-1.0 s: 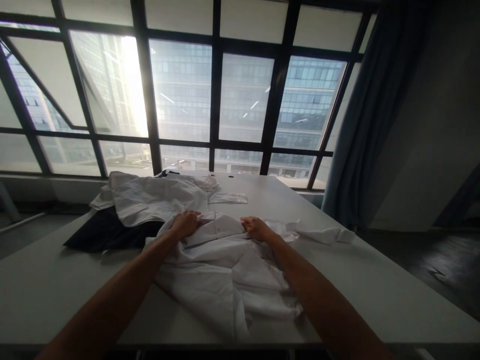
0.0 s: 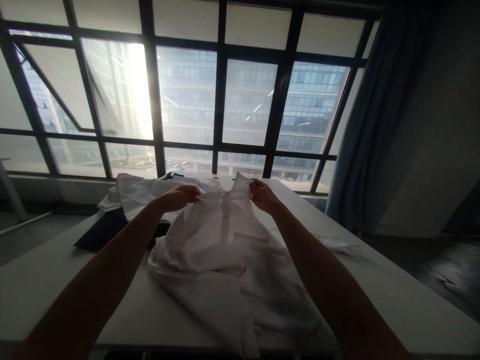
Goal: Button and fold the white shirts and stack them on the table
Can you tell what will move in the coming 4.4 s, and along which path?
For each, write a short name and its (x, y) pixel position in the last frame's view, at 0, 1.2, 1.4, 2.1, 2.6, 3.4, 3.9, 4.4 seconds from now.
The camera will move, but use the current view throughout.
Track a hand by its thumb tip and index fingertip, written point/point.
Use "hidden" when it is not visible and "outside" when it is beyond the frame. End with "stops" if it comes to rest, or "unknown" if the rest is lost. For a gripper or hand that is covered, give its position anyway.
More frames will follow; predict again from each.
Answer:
white long-sleeved button shirt: (225, 252) (233, 254) (232, 257) (236, 263) (236, 263) (235, 263) (236, 264) (237, 270)
left hand: (199, 200)/(200, 200) (220, 231)/(221, 224) (227, 234)/(225, 234) (230, 236)/(226, 235) (231, 232)/(227, 233) (224, 218)/(225, 221) (232, 228)/(227, 236) (232, 244)/(229, 250)
right hand: (247, 185)/(248, 186) (244, 225)/(246, 221) (241, 218)/(242, 217) (233, 236)/(239, 241) (236, 229)/(237, 236) (248, 225)/(245, 225) (241, 246)/(242, 249) (231, 244)/(237, 242)

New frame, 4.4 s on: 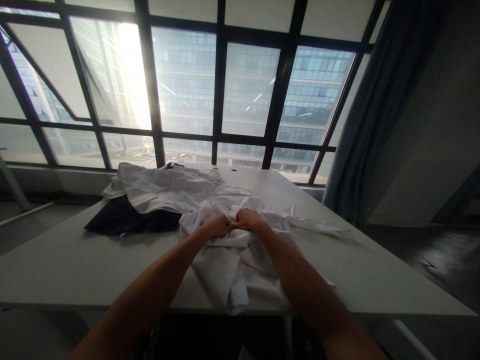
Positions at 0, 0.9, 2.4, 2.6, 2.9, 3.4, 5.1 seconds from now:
white long-sleeved button shirt: (236, 250) (235, 248) (188, 174) (182, 185) (179, 181) (181, 180) (225, 224)
left hand: (232, 227)/(229, 232) (233, 208)/(236, 213) (185, 185)/(178, 176) (186, 205)/(184, 195) (180, 199)/(180, 192) (180, 186)/(178, 189) (164, 164)/(168, 168)
right hand: (231, 228)/(237, 226) (237, 210)/(238, 215) (210, 186)/(215, 179) (214, 195)/(220, 192) (210, 189)/(216, 187) (226, 198)/(227, 194) (301, 189)/(298, 186)

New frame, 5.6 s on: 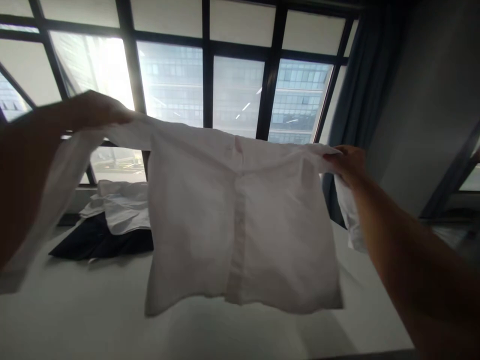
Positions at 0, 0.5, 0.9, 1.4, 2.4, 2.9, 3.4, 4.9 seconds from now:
white long-sleeved button shirt: (239, 220) (223, 250) (226, 276) (223, 263) (224, 259) (225, 255) (224, 246) (226, 267)
right hand: (322, 156)/(324, 151) (267, 214)/(264, 209) (265, 249)/(266, 245) (237, 209)/(239, 203) (237, 202)/(240, 198) (243, 207)/(240, 205) (230, 196)/(231, 193) (236, 210)/(238, 209)

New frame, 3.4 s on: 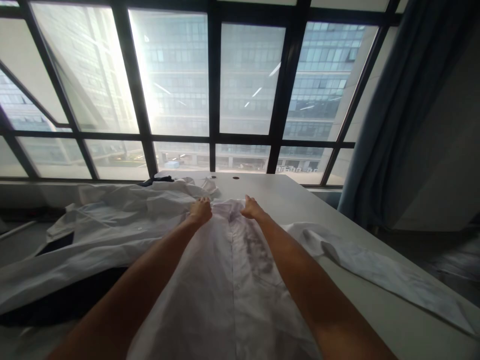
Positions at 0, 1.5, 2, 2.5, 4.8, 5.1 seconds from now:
white long-sleeved button shirt: (233, 280) (235, 311) (229, 312) (237, 312) (247, 331) (244, 319)
right hand: (240, 209)/(241, 204) (249, 232)/(252, 229) (214, 243)/(216, 237) (224, 250)/(226, 244) unknown

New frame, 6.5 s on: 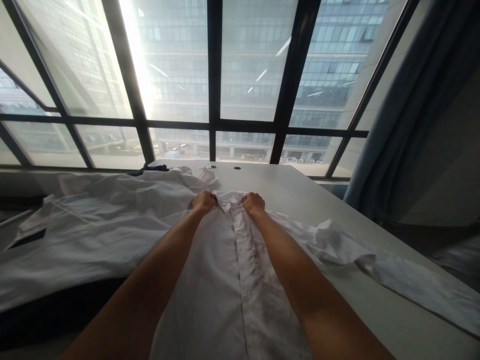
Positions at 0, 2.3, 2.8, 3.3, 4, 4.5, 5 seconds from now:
white long-sleeved button shirt: (239, 275) (244, 304) (244, 310) (245, 315) (245, 320) (242, 306) (240, 290)
left hand: (215, 201)/(215, 200) (238, 250)/(240, 238) (237, 246)/(238, 233) (253, 253)/(250, 236) (248, 248)/(245, 230) (224, 218)/(220, 214) (221, 220)/(219, 208)
right hand: (243, 199)/(245, 201) (327, 223)/(327, 221) unknown

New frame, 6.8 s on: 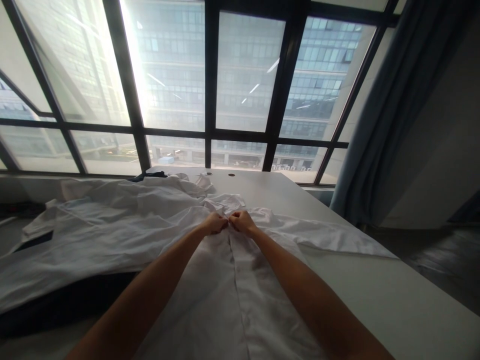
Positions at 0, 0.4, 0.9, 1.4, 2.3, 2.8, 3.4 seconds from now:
left hand: (228, 221)/(224, 226) (229, 220)/(227, 228) (228, 220)/(228, 227) (229, 221)/(227, 229) (228, 221)/(229, 229) (225, 222)/(226, 219) (228, 231)/(227, 224)

